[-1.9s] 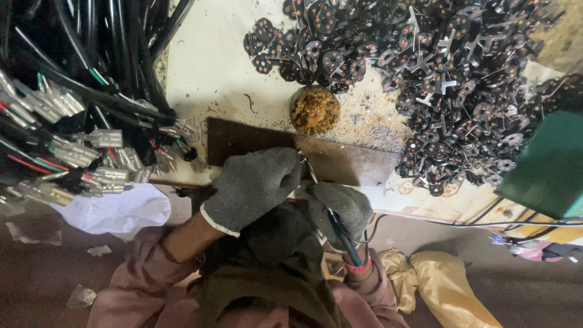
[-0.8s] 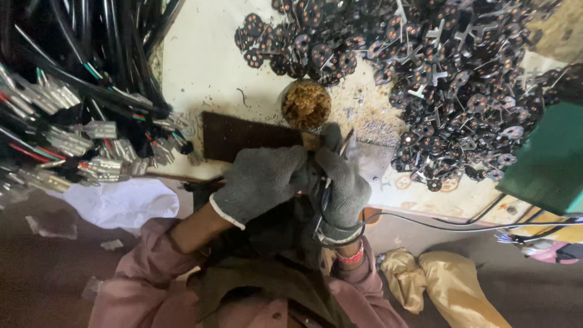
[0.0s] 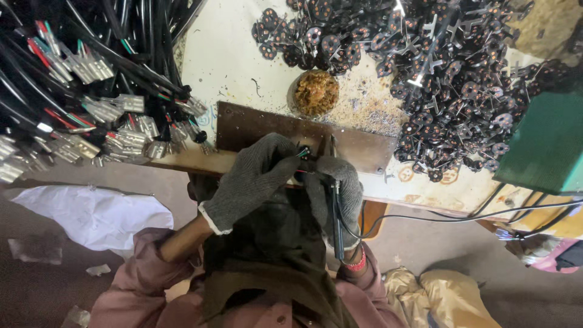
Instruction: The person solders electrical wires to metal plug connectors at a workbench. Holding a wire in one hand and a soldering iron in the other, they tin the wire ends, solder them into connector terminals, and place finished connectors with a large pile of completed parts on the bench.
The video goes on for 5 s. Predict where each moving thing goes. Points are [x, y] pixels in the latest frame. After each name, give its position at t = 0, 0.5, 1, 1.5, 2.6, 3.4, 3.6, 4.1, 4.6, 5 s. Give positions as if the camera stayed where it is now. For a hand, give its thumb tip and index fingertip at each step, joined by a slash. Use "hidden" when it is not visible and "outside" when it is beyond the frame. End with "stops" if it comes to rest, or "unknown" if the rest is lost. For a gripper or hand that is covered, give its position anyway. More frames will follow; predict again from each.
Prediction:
soldering iron: [335, 200] [348, 203] [351, 195] [364, 203] [340, 183] [346, 187] [341, 212] [332, 209] [336, 206] [337, 207]
black cable with colored wires: [290, 161] [295, 161] [298, 164] [273, 117] [297, 156] [297, 154] [300, 153] [301, 155] hidden hidden
round black connector: [304, 152] [298, 143] [307, 154] [268, 96] [309, 150] [307, 147] [309, 148] [307, 148] hidden hidden
left hand: [294, 162]/[291, 158] [291, 173]/[295, 162] [300, 172]/[301, 172] [286, 134]/[283, 119] [300, 158]/[298, 146] [300, 155]/[299, 143] [300, 154]/[297, 144] [303, 159]/[301, 151] [302, 157]/[301, 144] [304, 158]/[301, 146]
right hand: [309, 178]/[320, 167] [319, 174]/[325, 163] [317, 178]/[346, 164] [337, 175]/[351, 174] [320, 164]/[330, 151] [327, 174]/[330, 155] [330, 192]/[333, 178] [314, 191]/[321, 183] [320, 192]/[327, 183] [321, 194]/[329, 184]

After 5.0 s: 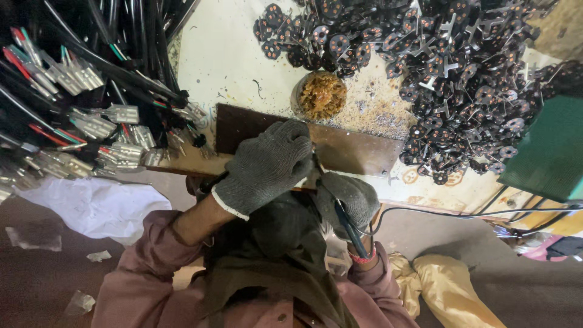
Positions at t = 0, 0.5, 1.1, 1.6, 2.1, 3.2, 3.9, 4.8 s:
soldering iron: [339, 206] [340, 205] [338, 203] [338, 206] [376, 198] [351, 178] [360, 191] [376, 184]
black cable with colored wires: hidden hidden hidden hidden [281, 147] [279, 140] [305, 153] hidden
round black connector: hidden hidden [312, 152] [311, 152] [287, 139] [289, 135] [315, 148] hidden
left hand: [306, 158]/[304, 146] [307, 155]/[302, 148] [305, 158]/[302, 148] [304, 161]/[299, 152] [279, 147]/[274, 145] [286, 141]/[275, 139] [306, 152]/[301, 148] [332, 133]/[343, 110]
right hand: [322, 193]/[331, 183] [321, 187]/[329, 179] [321, 188]/[329, 176] [321, 192]/[329, 180] [385, 176]/[418, 200] [342, 153]/[345, 137] [340, 171]/[345, 166] [359, 156]/[366, 155]

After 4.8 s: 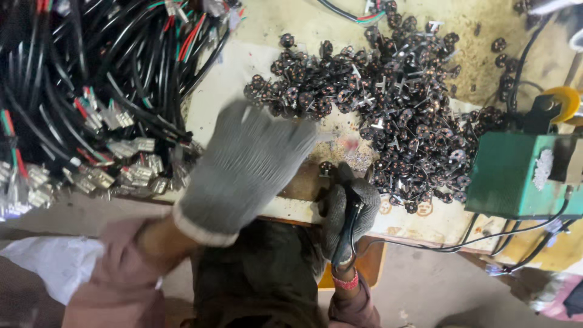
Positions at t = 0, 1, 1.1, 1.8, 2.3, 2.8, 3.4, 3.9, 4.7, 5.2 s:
soldering iron: [354, 214] [348, 210] [348, 211] [344, 210] [374, 228] [347, 240] [337, 230] [340, 234] [337, 235] [336, 211]
black cable with colored wires: hidden [88, 32] [81, 35] [72, 39] [295, 198] [275, 224] [277, 216] [270, 211] [277, 219] [276, 155]
left hand: [304, 159]/[310, 140] [108, 100]/[83, 109] [99, 97]/[66, 95] [82, 139]/[83, 112] [270, 212]/[273, 211] [279, 234]/[285, 225] [282, 220]/[284, 206] [281, 215]/[279, 200] [288, 219]/[289, 214] [288, 151]/[282, 142]
right hand: [337, 190]/[343, 189] [332, 185]/[338, 172] [333, 183]/[343, 172] [332, 186]/[338, 173] [347, 187]/[352, 175] [330, 205]/[337, 204] [304, 219]/[327, 203] [300, 215]/[323, 204] [309, 215]/[325, 204] [313, 188]/[333, 183]

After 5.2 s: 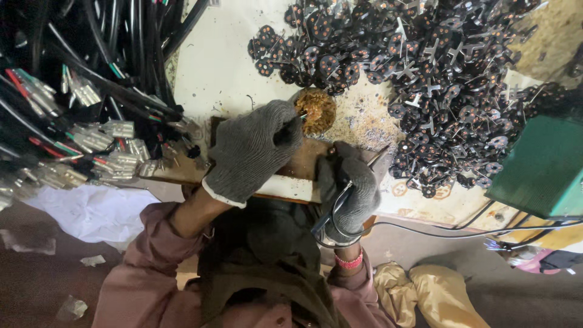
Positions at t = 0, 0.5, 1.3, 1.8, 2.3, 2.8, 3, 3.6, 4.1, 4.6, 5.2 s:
soldering iron: [346, 193] [326, 196] [328, 218] [326, 217] [325, 216] [327, 219] [327, 221] [322, 218] [322, 221] [333, 215] [369, 249]
black cable with colored wires: [284, 128] [272, 167] [211, 186] [211, 184] [210, 184] [210, 184] [210, 185] [209, 184] stops
round black connector: [333, 152] [303, 162] stops
left hand: [299, 124]/[293, 113] [284, 166]/[280, 158] [298, 169]/[289, 165] [298, 175]/[294, 169] [296, 175]/[297, 162] [296, 175]/[296, 165] [297, 178]/[295, 168] [296, 181]/[295, 169] [294, 182]/[292, 168] [297, 176]/[297, 162] [297, 172]/[295, 165]
right hand: [323, 163]/[348, 163] [296, 174]/[324, 172] [316, 208]/[325, 197] [312, 198]/[320, 195] [312, 201]/[321, 196] [312, 200]/[320, 196] [313, 200]/[317, 195] [305, 203]/[316, 195] [307, 204]/[314, 196] [315, 199]/[324, 191] [347, 201]/[357, 189]

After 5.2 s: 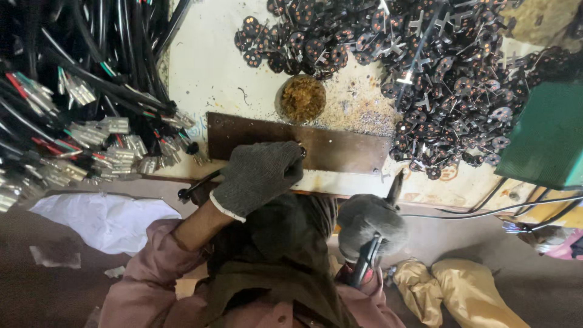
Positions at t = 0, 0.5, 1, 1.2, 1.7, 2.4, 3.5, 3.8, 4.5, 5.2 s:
soldering iron: [375, 235] [328, 180] [332, 198] [338, 198] [342, 195] [346, 192] [349, 192] [350, 193] [353, 193] [330, 190]
black cable with colored wires: [211, 178] [213, 178] [278, 165] [280, 165] [290, 168] [292, 166] [294, 163] [293, 162] [251, 130] [286, 161]
round black connector: [302, 151] [305, 151] [298, 148] [295, 149] [298, 152] [299, 143] [304, 142] [305, 143] [253, 100] [298, 155]
left hand: [298, 164]/[295, 158] [302, 168]/[292, 162] [285, 168]/[283, 150] [285, 177]/[290, 159] [290, 178]/[292, 177] [294, 177]/[294, 173] [297, 174]/[296, 168] [300, 172]/[297, 167] [269, 146]/[266, 138] [287, 165]/[286, 154]
right hand: [350, 188]/[359, 177] [312, 158]/[326, 154] [300, 181]/[309, 168] [306, 181]/[330, 171] [305, 178]/[334, 160] [310, 176]/[342, 159] [313, 174]/[341, 154] [314, 175]/[337, 162] [327, 164]/[334, 157] [308, 169]/[318, 161]

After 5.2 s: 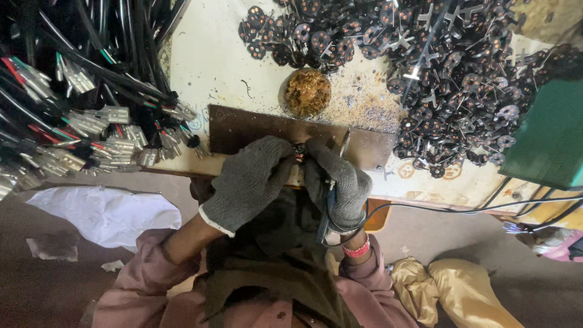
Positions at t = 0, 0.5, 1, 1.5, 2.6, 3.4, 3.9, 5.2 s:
soldering iron: [332, 187] [331, 186] [350, 209] [329, 209] [333, 208] [336, 204] [336, 208] [389, 169]
black cable with colored wires: [288, 157] [295, 157] [295, 158] hidden hidden hidden hidden [277, 153]
round black connector: [300, 150] [305, 150] [304, 151] [305, 151] [307, 153] [306, 152] [308, 154] [287, 145]
left hand: [289, 160]/[288, 149] [296, 158]/[294, 154] [297, 158]/[292, 150] [302, 165]/[299, 153] [301, 168]/[298, 159] [302, 167]/[298, 160] [302, 170]/[297, 161] [281, 151]/[275, 150]
right hand: [310, 165]/[321, 156] [305, 165]/[320, 153] [325, 174]/[339, 159] [313, 188]/[322, 184] [314, 196]/[323, 186] [317, 194]/[325, 183] [321, 192]/[329, 182] [378, 115]/[394, 114]

